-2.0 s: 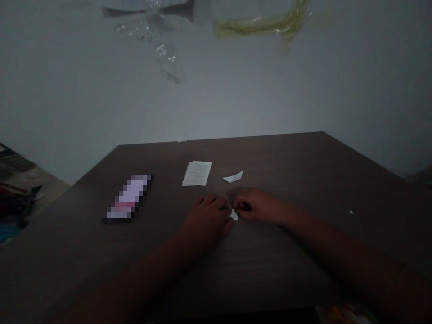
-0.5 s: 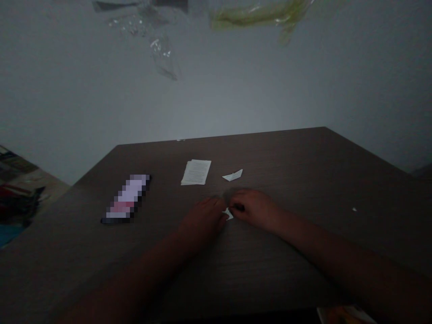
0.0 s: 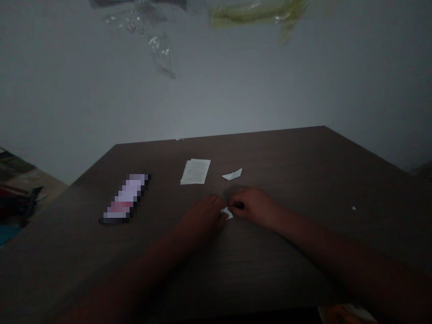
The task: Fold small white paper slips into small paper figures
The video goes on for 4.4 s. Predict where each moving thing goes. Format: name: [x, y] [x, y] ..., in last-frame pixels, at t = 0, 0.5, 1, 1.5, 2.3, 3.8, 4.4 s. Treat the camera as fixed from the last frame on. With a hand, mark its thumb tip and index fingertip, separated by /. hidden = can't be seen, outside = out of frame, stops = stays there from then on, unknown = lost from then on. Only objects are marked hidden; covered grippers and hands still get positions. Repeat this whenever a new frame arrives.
small white folded paper boat: [227, 213] [229, 212] [228, 212] [226, 211] [228, 208] [229, 202] [227, 197]
left hand: [221, 216]/[224, 213] [224, 211]/[225, 213] [223, 214]/[223, 219] [222, 217]/[222, 219] [225, 212]/[229, 194] [227, 199]/[226, 209] [220, 194]/[219, 203]
right hand: [231, 209]/[231, 213] [235, 198]/[234, 202] [232, 212]/[233, 211] [231, 209]/[237, 209] [230, 206]/[231, 208] [225, 198]/[229, 203] [229, 193]/[232, 197]

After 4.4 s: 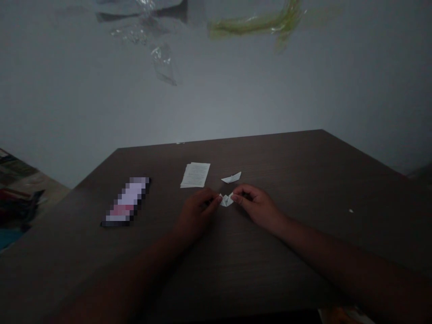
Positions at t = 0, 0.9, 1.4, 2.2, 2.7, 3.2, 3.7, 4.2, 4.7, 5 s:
small white folded paper boat: [226, 201] [226, 193] [226, 198] [227, 202] [227, 202] [230, 206] [228, 213] stops
left hand: [220, 197]/[219, 206] [216, 195]/[213, 194] [222, 205]/[220, 204] [225, 206]/[223, 202] [224, 207]/[223, 201] [224, 215]/[227, 213] [225, 216]/[230, 216] [224, 219]/[228, 213] [224, 219]/[230, 204] [224, 220]/[231, 205]
right hand: [228, 196]/[231, 200] [232, 191]/[238, 194] [232, 196]/[235, 198] [228, 205]/[229, 199] [228, 206]/[230, 195] [230, 205]/[230, 198] [229, 207]/[230, 210] [230, 216]/[228, 208] [231, 205]/[232, 208] [232, 213]/[231, 208]

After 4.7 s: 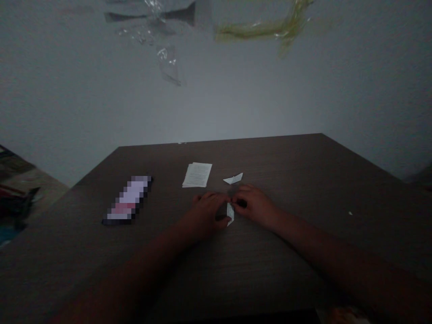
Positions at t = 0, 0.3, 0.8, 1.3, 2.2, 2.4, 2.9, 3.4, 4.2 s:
left hand: [224, 219]/[231, 204] [224, 220]/[232, 206] [224, 220]/[231, 208] [224, 221]/[231, 207] [223, 214]/[226, 209] [226, 214]/[226, 212] [229, 215]/[227, 212] [228, 216]/[226, 213] [224, 220]/[234, 216]
right hand: [232, 206]/[233, 208] [232, 213]/[231, 209] [231, 204]/[233, 205] [231, 218]/[231, 210] [235, 205]/[235, 204] [235, 207]/[235, 206] [236, 210]/[234, 211] [236, 225]/[235, 210] [238, 208]/[236, 211]

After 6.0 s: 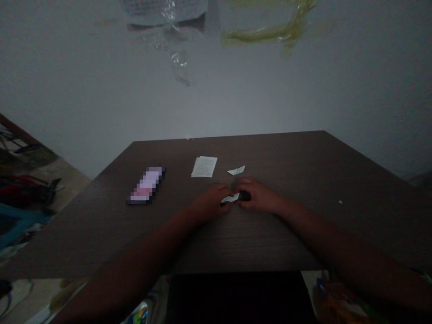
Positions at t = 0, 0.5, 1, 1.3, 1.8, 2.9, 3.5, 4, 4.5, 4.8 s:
small white folded paper boat: [231, 198] [230, 185] [234, 184] [234, 185] [235, 186] [226, 181] [224, 179] [225, 179] [229, 182] [230, 182]
small white folded paper boat: [237, 171] [237, 171] [237, 171] [237, 171] [237, 171] [236, 170] [236, 178] [231, 191] stops
left hand: [227, 204]/[235, 200] [226, 191]/[226, 187] [233, 195]/[230, 189] [233, 193]/[229, 188] [231, 194]/[232, 188] [221, 188]/[224, 184] [220, 186]/[222, 184] [222, 186]/[222, 185] [226, 190]/[226, 189] [225, 190]/[227, 190]
right hand: [237, 203]/[234, 198] [229, 191]/[236, 192] [230, 190]/[236, 189] [231, 189]/[235, 189] [232, 190]/[234, 187] [240, 183]/[233, 178] [242, 183]/[231, 172] [236, 192]/[229, 188] stops

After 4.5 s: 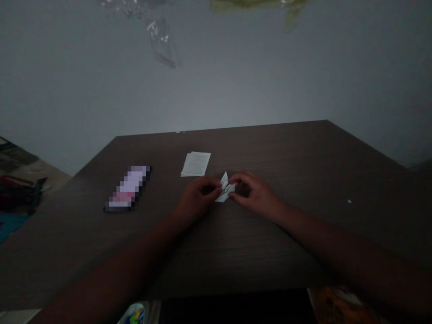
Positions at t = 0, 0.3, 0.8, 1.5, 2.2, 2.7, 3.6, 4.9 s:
small white folded paper boat: [223, 181] [225, 181] [226, 183] [229, 187] [227, 193] [226, 195] [226, 193] [228, 198]
left hand: [220, 189]/[220, 189] [220, 190]/[221, 190] [221, 192]/[223, 191] [219, 194]/[227, 191] [221, 200]/[231, 197] [219, 200]/[226, 196] [218, 200]/[221, 203] [219, 203]/[225, 207]
right hand: [229, 194]/[226, 185] [230, 194]/[227, 185] [231, 193]/[230, 183] [234, 191]/[230, 180] [235, 194]/[231, 195] [235, 195]/[229, 196] [232, 198]/[230, 199] [230, 196]/[229, 200]

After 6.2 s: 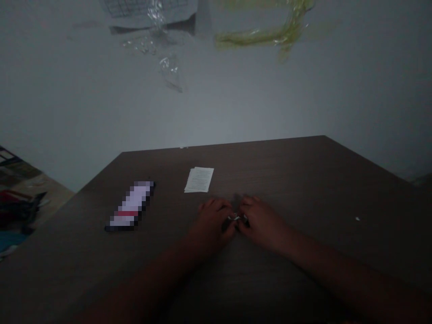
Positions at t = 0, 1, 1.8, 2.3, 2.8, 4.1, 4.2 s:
small white folded paper boat: [234, 218] [233, 217] [234, 225] [232, 224] [234, 208] [239, 184] [242, 182]
small white folded paper boat: [234, 218] [233, 217] [234, 225] [232, 224] [234, 208] [239, 184] [242, 182]
left hand: [232, 223]/[236, 220] [230, 222]/[232, 222] [230, 230]/[236, 226] [232, 231]/[235, 226] [221, 201]/[225, 207] [204, 194]/[202, 187] [203, 191]/[199, 185]
right hand: [236, 220]/[238, 222] [236, 219]/[235, 222] [238, 224]/[234, 227] [237, 223]/[236, 229] [237, 212]/[233, 212] [246, 194]/[244, 196] [247, 190]/[246, 192]

